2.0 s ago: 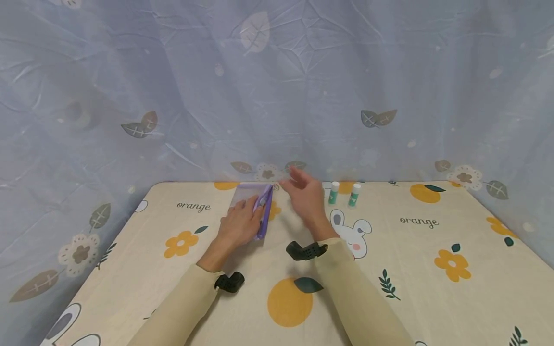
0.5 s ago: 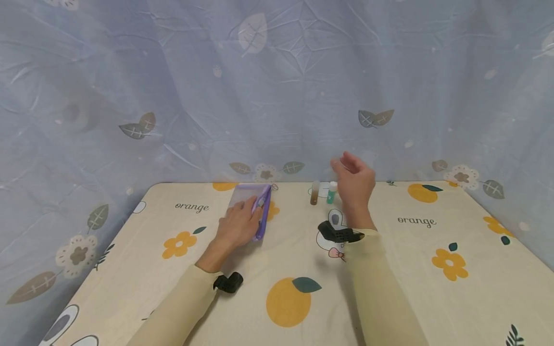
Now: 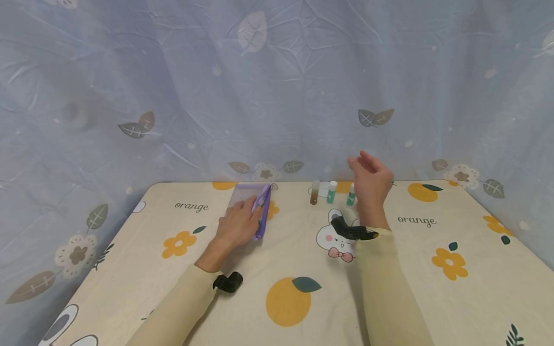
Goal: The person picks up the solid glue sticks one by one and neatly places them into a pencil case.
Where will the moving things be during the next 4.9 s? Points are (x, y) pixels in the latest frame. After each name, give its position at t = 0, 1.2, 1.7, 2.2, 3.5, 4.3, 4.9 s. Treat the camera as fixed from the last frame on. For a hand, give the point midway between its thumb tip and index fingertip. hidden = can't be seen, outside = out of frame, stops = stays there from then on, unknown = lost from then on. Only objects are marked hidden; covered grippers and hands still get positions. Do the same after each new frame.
green and white glue stick: (351, 196) (351, 196) (352, 194) (353, 193) (353, 191) (356, 174) (354, 169)
right hand: (354, 153) (357, 168) (354, 179) (351, 188) (351, 185) (351, 168) (351, 164)

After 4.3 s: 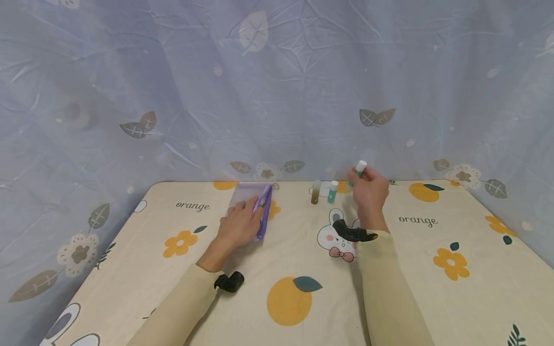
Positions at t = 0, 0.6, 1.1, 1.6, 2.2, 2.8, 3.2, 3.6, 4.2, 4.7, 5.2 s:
green and white glue stick: (357, 174) (356, 169) (351, 168) (338, 168) (318, 172) (297, 178) (290, 182) (286, 186) (283, 190) (278, 195) (273, 203)
right hand: (352, 168) (352, 164) (347, 163) (334, 164) (314, 167) (290, 175) (285, 178) (280, 181) (277, 185) (273, 189) (268, 200)

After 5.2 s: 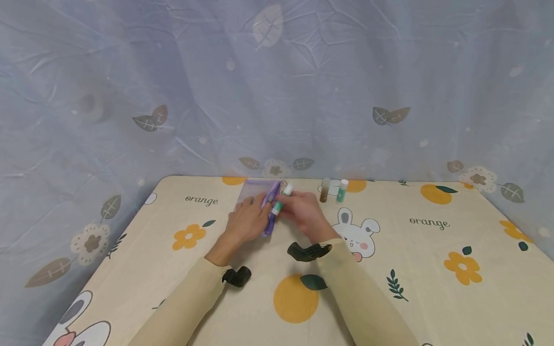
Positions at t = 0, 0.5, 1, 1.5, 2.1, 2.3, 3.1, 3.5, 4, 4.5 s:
green and white glue stick: (281, 200) (278, 207) (271, 205) stops
right hand: (277, 197) (270, 204) (268, 204) (269, 203) (273, 202) (272, 202) (274, 199) (282, 189) (291, 178) (300, 170)

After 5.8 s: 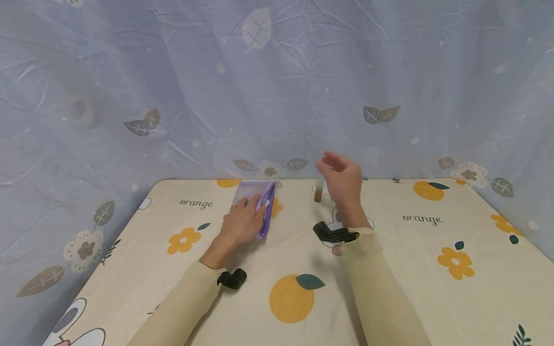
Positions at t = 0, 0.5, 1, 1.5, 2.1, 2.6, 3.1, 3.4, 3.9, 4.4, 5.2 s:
right hand: (321, 157) (333, 155) (342, 155) (341, 161) (338, 172) (336, 179) (334, 184) (334, 185) (335, 186) (335, 185) (336, 176)

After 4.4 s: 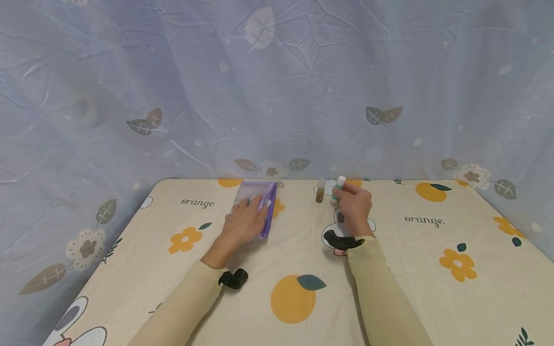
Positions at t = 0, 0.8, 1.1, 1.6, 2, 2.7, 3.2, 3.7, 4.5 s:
green and white glue stick: (338, 189) (339, 181) (340, 176) (342, 171) (342, 168) (337, 167) (325, 169) (308, 173) (288, 178)
right hand: (337, 185) (338, 177) (339, 172) (338, 165) (338, 161) (333, 162) (321, 165) (304, 169) (284, 173)

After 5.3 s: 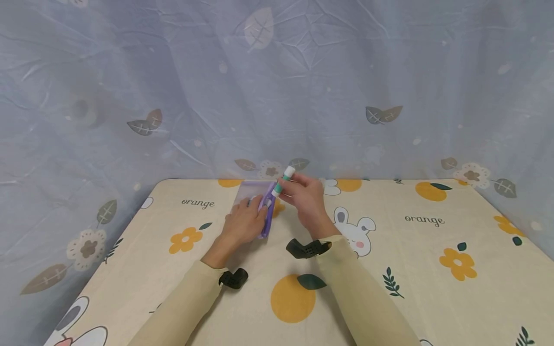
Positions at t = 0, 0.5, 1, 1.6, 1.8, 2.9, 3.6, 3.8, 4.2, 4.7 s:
green and white glue stick: (283, 182) (280, 186) (278, 194) (275, 203) (274, 204) (266, 205) hidden hidden hidden hidden
right hand: (280, 177) (278, 181) (277, 191) (272, 202) (271, 202) (264, 206) (262, 204) (263, 203) stops

